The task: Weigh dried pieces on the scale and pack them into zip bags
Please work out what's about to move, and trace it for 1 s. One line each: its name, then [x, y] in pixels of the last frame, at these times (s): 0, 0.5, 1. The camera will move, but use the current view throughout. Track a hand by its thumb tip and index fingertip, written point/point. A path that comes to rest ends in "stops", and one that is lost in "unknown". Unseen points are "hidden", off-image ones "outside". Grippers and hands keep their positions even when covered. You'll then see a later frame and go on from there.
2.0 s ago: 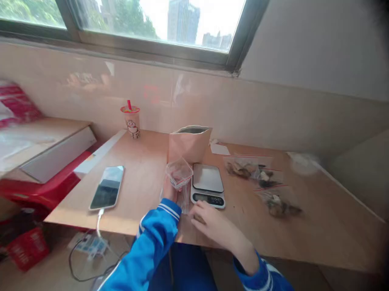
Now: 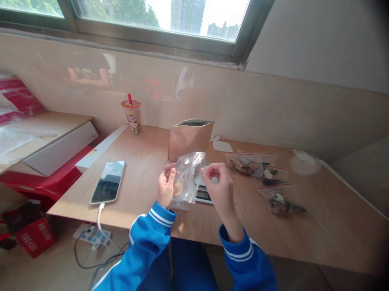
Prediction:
clear zip bag with red seal (first): [187, 178] [180, 176] [178, 177]
left hand: [175, 168]/[176, 165] [164, 171]/[164, 167] [165, 172]/[163, 170]
right hand: [203, 170]/[206, 169] [185, 178]/[185, 175] [201, 117]/[195, 118]

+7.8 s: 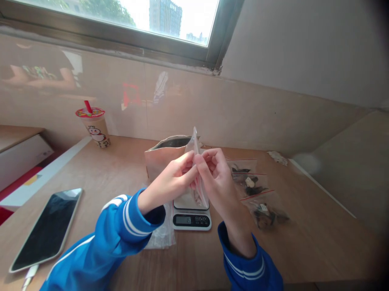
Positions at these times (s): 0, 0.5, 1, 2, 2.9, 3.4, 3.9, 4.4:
clear zip bag with red seal (second): [198, 168] [196, 167] [202, 180] [208, 184] [206, 174] [189, 168] [187, 167] [171, 159]
handful of brown dried pieces: [211, 165] [209, 181] [207, 199] hidden [204, 181] [184, 170] [184, 172] [178, 169]
left hand: [208, 163]/[208, 166] [202, 157]/[200, 172] [210, 169]/[198, 187] [212, 168]/[206, 186] [182, 161]/[203, 163] [169, 161]/[180, 154] unknown
right hand: [197, 157]/[199, 162] [197, 164]/[199, 169] [203, 169]/[211, 178] [207, 177]/[212, 183] [229, 159]/[232, 161] [181, 176]/[171, 171] [181, 177]/[169, 178] [170, 173]/[163, 171]

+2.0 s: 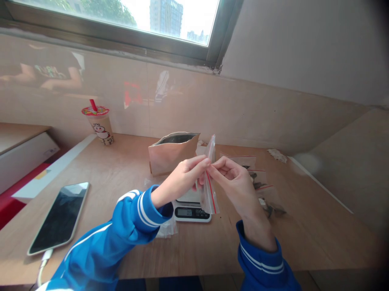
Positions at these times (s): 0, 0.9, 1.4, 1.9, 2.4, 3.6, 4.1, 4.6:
clear zip bag with red seal (second): [207, 175] [206, 167] [190, 162] [188, 160] [173, 153] [142, 171] [158, 191] [158, 191]
brown kraft paper pouch: [172, 154] [172, 154] [172, 154] [172, 154] [172, 154] [172, 154] [172, 154] [163, 157]
handful of brown dried pieces: hidden [204, 174] [185, 164] [185, 165] [179, 163] [201, 138] [176, 131] [174, 135]
left hand: [211, 160]/[205, 178] [183, 156]/[203, 158] [171, 156]/[181, 149] unknown
right hand: [206, 168]/[211, 174] [227, 153]/[230, 155] [183, 169]/[172, 164] [182, 169]/[171, 171] [172, 166]/[166, 164] [194, 126]/[195, 126] [171, 127]/[170, 127] [169, 130]/[167, 132]

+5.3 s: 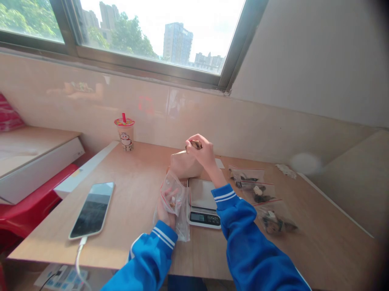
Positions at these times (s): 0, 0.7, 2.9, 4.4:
handful of brown dried pieces: [196, 145] [199, 158] [203, 151] hidden
right hand: [188, 143]/[189, 145] [188, 159]/[190, 158] [195, 149]/[196, 148] [196, 140]/[191, 134]

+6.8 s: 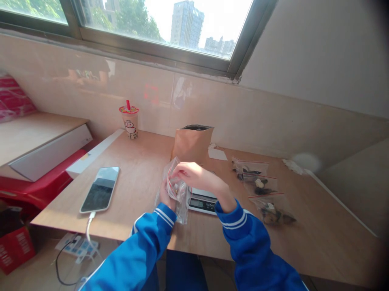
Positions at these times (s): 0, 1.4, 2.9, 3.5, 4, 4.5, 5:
clear zip bag with red seal (second): [176, 184] [176, 186] [178, 183] [185, 184] [194, 187] [191, 191] [178, 194]
right hand: [180, 172]/[175, 179] [175, 199]/[174, 195] [193, 127]/[192, 132] [197, 130]/[198, 124] [208, 162]/[206, 163] [184, 203]/[183, 201] [201, 205]/[199, 204]

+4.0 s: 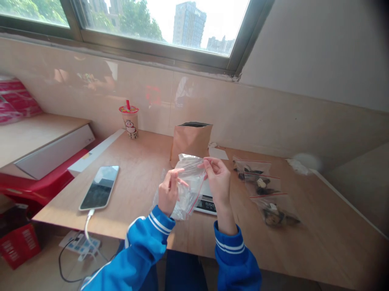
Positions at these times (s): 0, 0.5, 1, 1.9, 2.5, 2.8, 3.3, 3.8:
clear zip bag with red seal (second): [188, 184] [185, 189] [174, 193] [168, 193] stops
zip bag of mixed dried pieces: [277, 213] [277, 213] [277, 213] [277, 213] [286, 223] [199, 196] [181, 195] [173, 197]
left hand: [176, 174]/[183, 172] [174, 177]/[176, 175] [165, 183]/[164, 183] [169, 180]/[166, 169] [177, 183]/[179, 182] [191, 197]/[204, 200] [184, 204]/[196, 214] [183, 204]/[189, 214]
right hand: [205, 160]/[203, 161] [180, 202]/[181, 200] [198, 204]/[197, 203] [255, 218]/[262, 211] [278, 223]/[279, 222] [219, 223]/[216, 225] [187, 215]/[189, 215] [187, 211]/[186, 217]

